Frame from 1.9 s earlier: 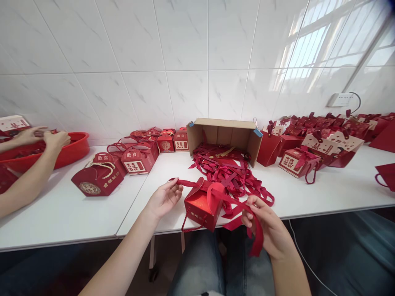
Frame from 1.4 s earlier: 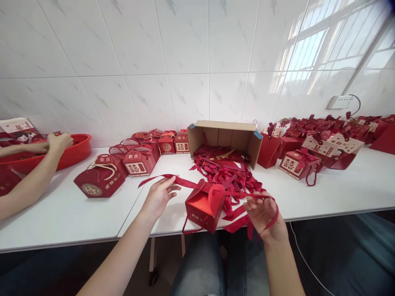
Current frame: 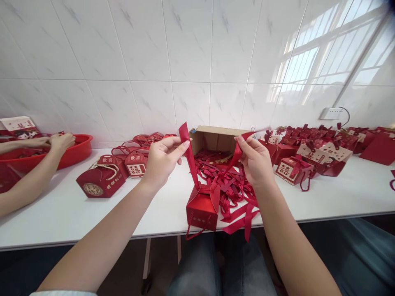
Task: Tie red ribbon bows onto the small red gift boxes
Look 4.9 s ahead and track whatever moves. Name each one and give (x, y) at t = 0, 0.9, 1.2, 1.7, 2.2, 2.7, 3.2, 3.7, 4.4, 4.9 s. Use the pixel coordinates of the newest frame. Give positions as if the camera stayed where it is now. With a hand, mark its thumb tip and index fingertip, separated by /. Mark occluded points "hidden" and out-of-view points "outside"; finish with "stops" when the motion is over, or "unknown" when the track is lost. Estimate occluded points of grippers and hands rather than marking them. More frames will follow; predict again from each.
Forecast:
red satin ribbon: (197, 183) (196, 179) (196, 179) (197, 174) (213, 146) (205, 159) (207, 177) (203, 195) stops
left hand: (191, 143)/(191, 141) (193, 125)/(193, 125) (198, 126)/(198, 125) (203, 128)/(201, 122) (211, 147)/(206, 125) (198, 141)/(207, 144) (176, 171)/(177, 164) (181, 188)/(179, 186) (196, 189)/(184, 199) (194, 184)/(188, 188)
right hand: (239, 138)/(238, 144) (224, 136)/(221, 138) (224, 133)/(222, 135) (222, 135)/(219, 136) (213, 139)/(209, 147) (218, 156)/(207, 158) (250, 173)/(246, 175) (246, 187)/(245, 187) (220, 194)/(229, 192) (227, 192)/(229, 205)

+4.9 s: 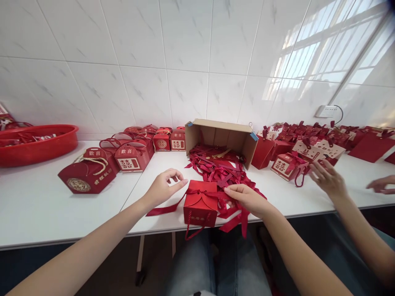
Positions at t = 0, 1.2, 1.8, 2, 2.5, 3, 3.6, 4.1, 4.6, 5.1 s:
red satin ribbon: (202, 193) (202, 189) (202, 174) (208, 173) (206, 180) (204, 185) (203, 182) (198, 187) (200, 186) (201, 186)
right hand: (225, 189)/(227, 202) (206, 183)/(204, 187) (202, 188)/(199, 189) (203, 186)/(209, 195) (204, 182)/(203, 194) (203, 185)/(206, 190) (203, 186)/(209, 183) (201, 188)/(198, 186) (201, 189)/(198, 188) (200, 188)/(200, 195)

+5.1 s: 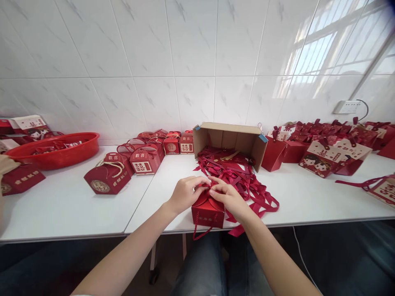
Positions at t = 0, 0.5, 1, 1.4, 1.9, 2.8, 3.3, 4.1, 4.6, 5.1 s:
red satin ribbon: (209, 188) (209, 188) (212, 195) (208, 195) (208, 196) (208, 195) (208, 197) (210, 194) (214, 194) (216, 195)
left hand: (204, 185)/(209, 185) (206, 191)/(208, 188) (206, 192)/(208, 192) (203, 192)/(207, 188) (200, 198)/(199, 197) (205, 193)/(199, 198) (204, 198)/(198, 200) (209, 190)/(198, 196) (215, 192)/(206, 198) (215, 196)/(209, 194)
right hand: (208, 190)/(209, 197) (208, 190)/(205, 190) (215, 184)/(217, 188) (214, 190)/(206, 187) (220, 196)/(202, 204) (221, 198)/(202, 205) (222, 199)/(202, 206) (216, 188)/(209, 180) (218, 185)/(218, 182) (222, 183)/(218, 179)

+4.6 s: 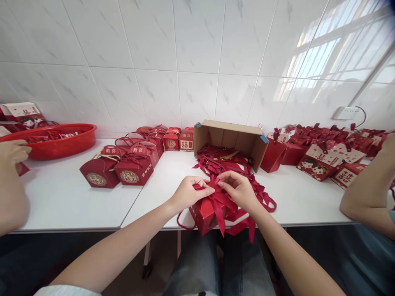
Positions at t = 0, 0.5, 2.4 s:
red gift box with cord handle: (206, 213) (207, 213) (204, 200)
red satin ribbon: (214, 192) (216, 192) (204, 187)
right hand: (218, 183)/(218, 180) (222, 181)/(219, 177) (220, 210)/(222, 169)

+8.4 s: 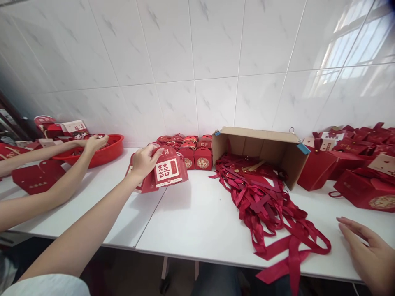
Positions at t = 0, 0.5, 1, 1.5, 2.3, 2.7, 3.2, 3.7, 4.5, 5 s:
red gift box with cream label: (168, 168) (210, 181) (213, 174) (204, 166) stops
red gift box with cream label: (145, 181) (184, 173) (176, 171) stops
red satin ribbon: (294, 259) (294, 259) (294, 259) (294, 259) (279, 242) (338, 183) (331, 217) (324, 254) (293, 268) outside
pile of red ribbons: (262, 201) (262, 201) (262, 201) (262, 201) (257, 193) stops
left hand: (160, 149)/(156, 154) (197, 183)/(197, 171) (221, 184)/(222, 168) (237, 210)/(243, 196) (234, 202)/(238, 195) (233, 201)/(236, 194) (237, 202)/(237, 201) outside/(303, 266) (217, 258)/(209, 277) (180, 177)/(152, 169)
right hand: (342, 226)/(338, 223) (341, 224)/(338, 221) (341, 222)/(338, 220) (344, 221)/(342, 219) (285, 232)/(282, 234) (375, 182)/(367, 183) unknown

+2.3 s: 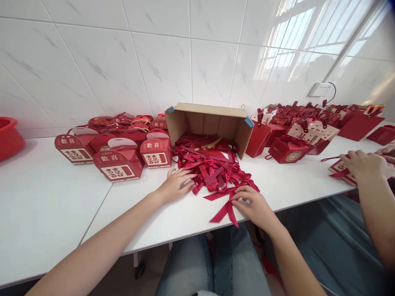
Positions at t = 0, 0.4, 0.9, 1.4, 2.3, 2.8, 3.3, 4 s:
red gift box with cream label: (118, 163) (118, 163) (118, 163) (118, 163) (118, 163) (118, 163) (119, 167) (193, 195)
red satin ribbon: (231, 206) (268, 150) (263, 177) (258, 206) (238, 225) (278, 235) (318, 246) (279, 260)
left hand: (193, 183)/(197, 175) (191, 183)/(195, 175) (193, 183)/(193, 182) (250, 243)/(244, 222) (165, 251)/(158, 271) (122, 170)/(72, 167) (130, 180)/(56, 158) (185, 208)/(180, 166)
right hand: (234, 197)/(232, 199) (289, 144)/(284, 146) unknown

